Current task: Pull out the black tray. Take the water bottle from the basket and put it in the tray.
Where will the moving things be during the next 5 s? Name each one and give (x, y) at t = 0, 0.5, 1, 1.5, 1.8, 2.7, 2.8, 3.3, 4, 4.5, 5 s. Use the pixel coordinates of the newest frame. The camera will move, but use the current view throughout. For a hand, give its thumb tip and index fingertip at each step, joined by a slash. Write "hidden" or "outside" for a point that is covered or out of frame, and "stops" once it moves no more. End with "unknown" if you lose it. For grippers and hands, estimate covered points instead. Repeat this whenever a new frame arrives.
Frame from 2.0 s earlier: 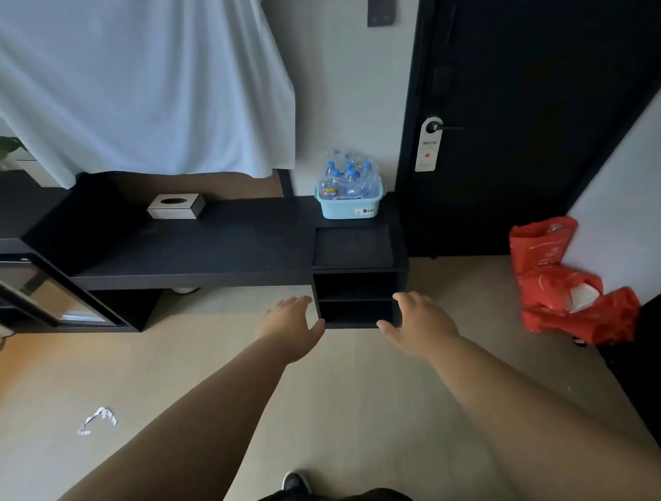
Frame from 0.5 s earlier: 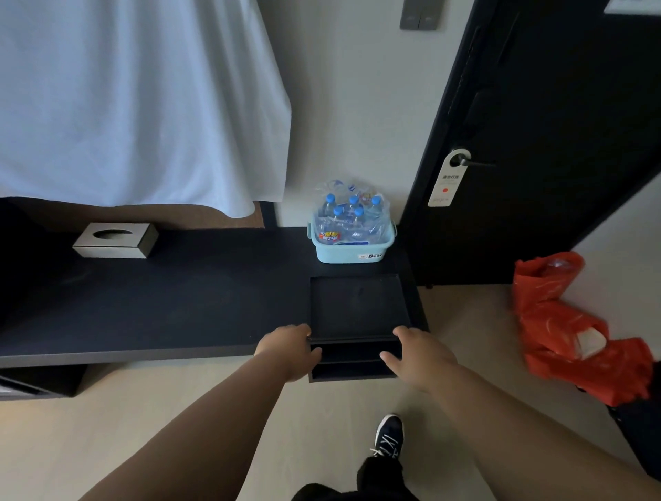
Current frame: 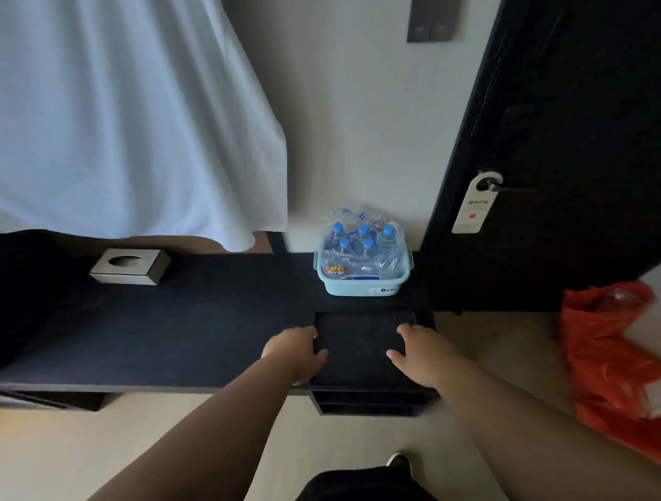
blue-capped water bottle: (344, 258) (344, 258) (344, 258) (344, 258) (344, 258) (345, 255) (345, 255) (345, 235) (345, 217) (337, 277) (333, 323)
blue-capped water bottle: (367, 258) (367, 258) (367, 258) (367, 258) (367, 258) (367, 255) (367, 255) (370, 238) (369, 224) (358, 271) (354, 317)
left hand: (326, 349)/(315, 337) (338, 327)/(325, 322) (336, 289)/(326, 285) (326, 257)/(321, 257) (331, 244)/(326, 246) (347, 247)/(344, 244) (344, 249)/(343, 247) (347, 233)/(343, 231) (352, 206)/(347, 211) (340, 266)/(334, 269) (338, 308)/(330, 311)
right hand: (388, 348)/(399, 327) (398, 323)/(405, 307) (392, 297)/(401, 286) (365, 267)/(376, 263) (373, 257)/(382, 256) (362, 249)/(368, 245) (364, 248)/(369, 246) (366, 229)/(372, 229) (363, 212)/(372, 210) (355, 258)/(366, 260) (349, 302)/(354, 301)

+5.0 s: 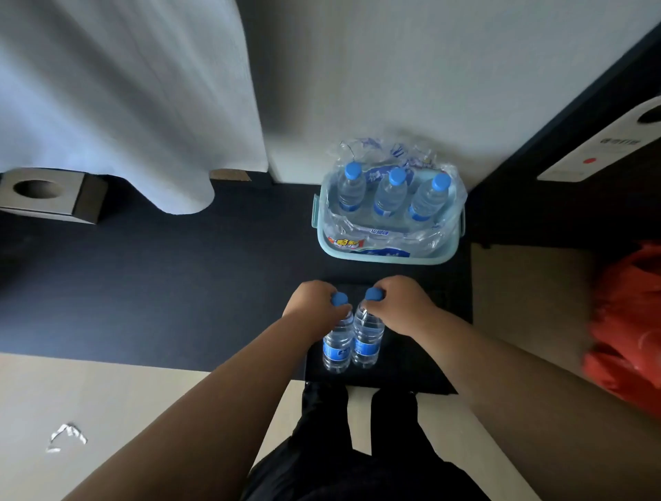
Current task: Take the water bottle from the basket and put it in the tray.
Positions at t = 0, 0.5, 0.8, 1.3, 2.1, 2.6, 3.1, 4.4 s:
blue-capped water bottle: (369, 332) (363, 332) (363, 334) (362, 332) (369, 346) stops
blue-capped water bottle: (351, 188) (351, 188) (351, 188) (351, 188) (351, 188) (360, 192) (360, 192) (402, 351)
blue-capped water bottle: (390, 193) (390, 193) (390, 193) (390, 193) (390, 193) (391, 193) (398, 192) (435, 337)
left hand: (346, 309)/(334, 312) (341, 289)/(326, 299) (342, 283)/(328, 296) (340, 288)/(329, 291) (353, 190)/(346, 192) (362, 184)/(358, 172) (364, 180)/(355, 176) (415, 309)/(396, 314)
right hand: (363, 306)/(371, 304) (357, 287)/(366, 298) (357, 286)/(367, 301) (367, 285)/(378, 297) (392, 191)/(399, 192) (387, 188)/(396, 172) (397, 180)/(406, 170) (433, 296)/(444, 289)

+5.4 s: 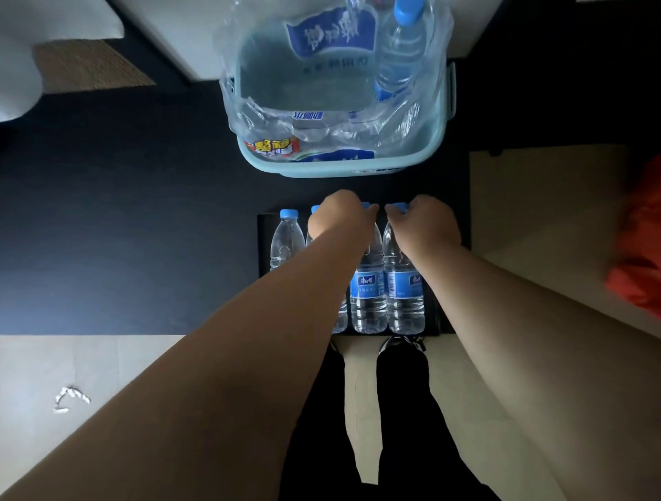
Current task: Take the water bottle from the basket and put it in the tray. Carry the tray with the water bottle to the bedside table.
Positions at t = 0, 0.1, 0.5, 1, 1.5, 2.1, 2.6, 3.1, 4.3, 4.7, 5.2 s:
black tray: (348, 274) (348, 274) (348, 274) (347, 272) (347, 273) (342, 283) (319, 252) (210, 164) outside outside outside
blue-capped water bottle: (286, 253) (286, 253) (286, 253) (286, 253) (279, 276) (253, 290) (118, 286) hidden hidden outside outside
blue-capped water bottle: (337, 310) (337, 310) (337, 310) (337, 310) (322, 274) (312, 283) (249, 258) outside hidden hidden outside
blue-capped water bottle: (368, 275) (366, 273) (363, 271) (363, 271) (363, 272) (363, 280) (350, 239) (232, 128) outside outside outside
blue-capped water bottle: (404, 275) (403, 273) (401, 271) (401, 271) (402, 273) (409, 283) (426, 234) (385, 116) hidden outside outside
left hand: (371, 207)/(354, 226) (374, 206)/(356, 228) (324, 267)/(311, 262) (263, 264)/(249, 270) (259, 268)/(254, 279) (237, 275)/(234, 291) (151, 240)/(163, 254) outside outside outside outside
right hand: (391, 204)/(405, 221) (392, 203)/(408, 217) (424, 262)/(441, 254) (430, 258)/(449, 253) (438, 259)/(449, 269) (449, 267)/(453, 289) (479, 206)/(470, 225) (494, 59)/(484, 92) outside outside outside

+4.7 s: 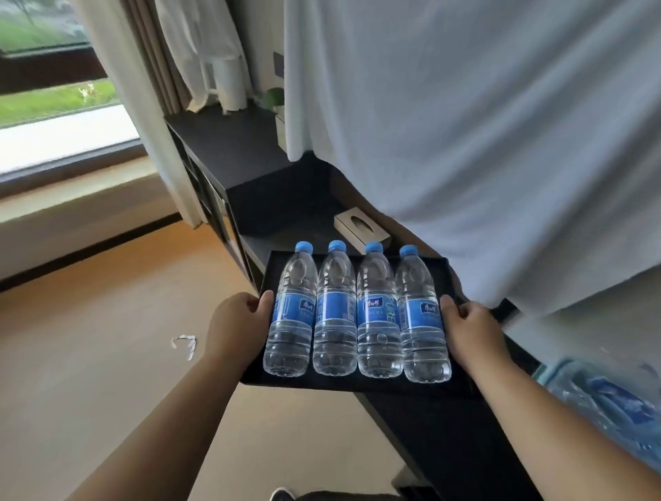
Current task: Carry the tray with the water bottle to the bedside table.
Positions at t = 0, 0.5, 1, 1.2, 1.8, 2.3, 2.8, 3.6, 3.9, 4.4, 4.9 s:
black tray: (358, 321) (238, 301) (172, 285) (160, 264) (155, 215) (129, 189) (101, 169) (135, 131) (168, 121) (207, 122) (213, 128)
blue-capped water bottle: (292, 311) (177, 305) (110, 306) (100, 287) (106, 239) (89, 206) (65, 181) (108, 138) (144, 126) (189, 119) (202, 119)
blue-capped water bottle: (336, 310) (214, 295) (145, 286) (134, 265) (135, 216) (113, 186) (87, 165) (125, 126) (159, 115) (199, 113) (207, 117)
blue-capped water bottle: (378, 312) (248, 287) (177, 268) (165, 247) (162, 197) (134, 171) (105, 153) (139, 116) (171, 107) (208, 109) (211, 117)
blue-capped water bottle: (420, 315) (286, 282) (211, 256) (197, 235) (188, 186) (159, 163) (131, 149) (161, 117) (192, 110) (227, 118) (226, 131)
left hand: (267, 290)/(264, 313) (138, 287)/(139, 311) (64, 292)/(68, 316) (57, 270)/(61, 293) (65, 222)/(73, 242) (45, 185)/(52, 201) (23, 157)/(24, 172) (80, 116)/(81, 130) (119, 106)/(120, 116) (175, 104)/(173, 111) (197, 109)/(192, 112)
right hand: (443, 295)/(449, 314) (314, 261)/(324, 278) (236, 236)/(247, 254) (219, 217)/(231, 234) (200, 174)/(213, 188) (176, 159)/(187, 171) (149, 146)/(160, 161) (178, 117)/(182, 126) (209, 111)/(211, 121) (242, 118)/(242, 129) (238, 134)/(234, 141)

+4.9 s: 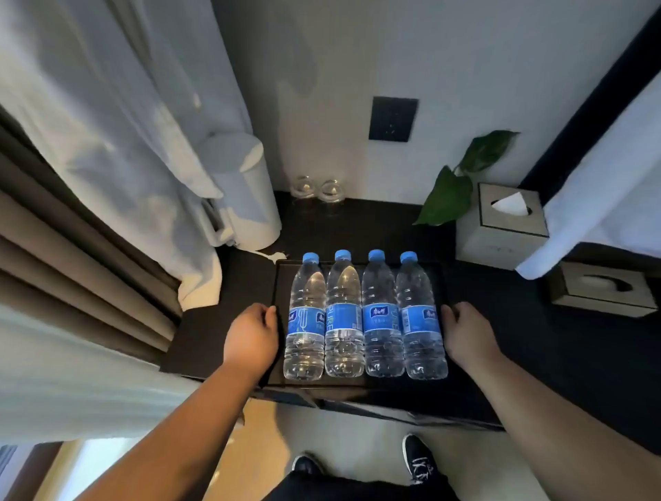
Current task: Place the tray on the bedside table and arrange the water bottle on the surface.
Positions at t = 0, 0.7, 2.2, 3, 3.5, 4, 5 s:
blue-capped water bottle: (306, 319) (307, 321) (303, 323) (306, 327) (307, 315) (324, 258) (367, 185)
blue-capped water bottle: (344, 316) (341, 319) (335, 322) (334, 321) (334, 316) (358, 254) (396, 180)
blue-capped water bottle: (381, 316) (376, 325) (372, 336) stops
blue-capped water bottle: (419, 317) (411, 331) (408, 340) (404, 333) stops
left hand: (269, 308)/(270, 324) (285, 306)/(277, 318) (311, 273)/(298, 276) (330, 283)/(303, 300) (324, 277)/(305, 290) (339, 231)/(327, 224) (380, 172)/(367, 159)
right hand: (444, 306)/(446, 322) (448, 322)/(454, 335) (395, 276)/(400, 288) (330, 283)/(343, 296) (326, 278)/(343, 283) (348, 231)/(360, 218) (390, 172)/(395, 159)

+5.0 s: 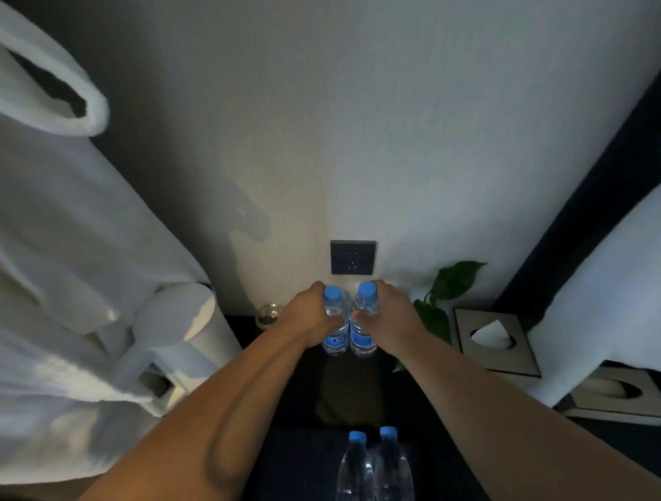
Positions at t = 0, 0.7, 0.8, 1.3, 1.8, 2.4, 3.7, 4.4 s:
blue-capped water bottle: (335, 322) (337, 310) (338, 310) (337, 304) stops
blue-capped water bottle: (356, 472) (356, 472) (356, 472) (356, 472) (356, 472) outside (339, 440) (329, 348)
blue-capped water bottle: (393, 469) (393, 469) (393, 469) (393, 469) (393, 469) outside (378, 435) (364, 345)
left hand: (345, 314)/(331, 298) (345, 299)/(329, 288) (347, 298)/(330, 287) (340, 352)/(319, 326) (356, 458)/(333, 433) (379, 489)/(351, 489) (353, 440)/(342, 412) (337, 351)/(329, 320)
right hand: (356, 312)/(360, 299) (353, 304)/(360, 296) (356, 307)/(363, 296) (364, 338)/(369, 311) (375, 430)/(384, 400) (378, 481)/(398, 458) (360, 433)/(374, 398) (349, 345)/(362, 311)

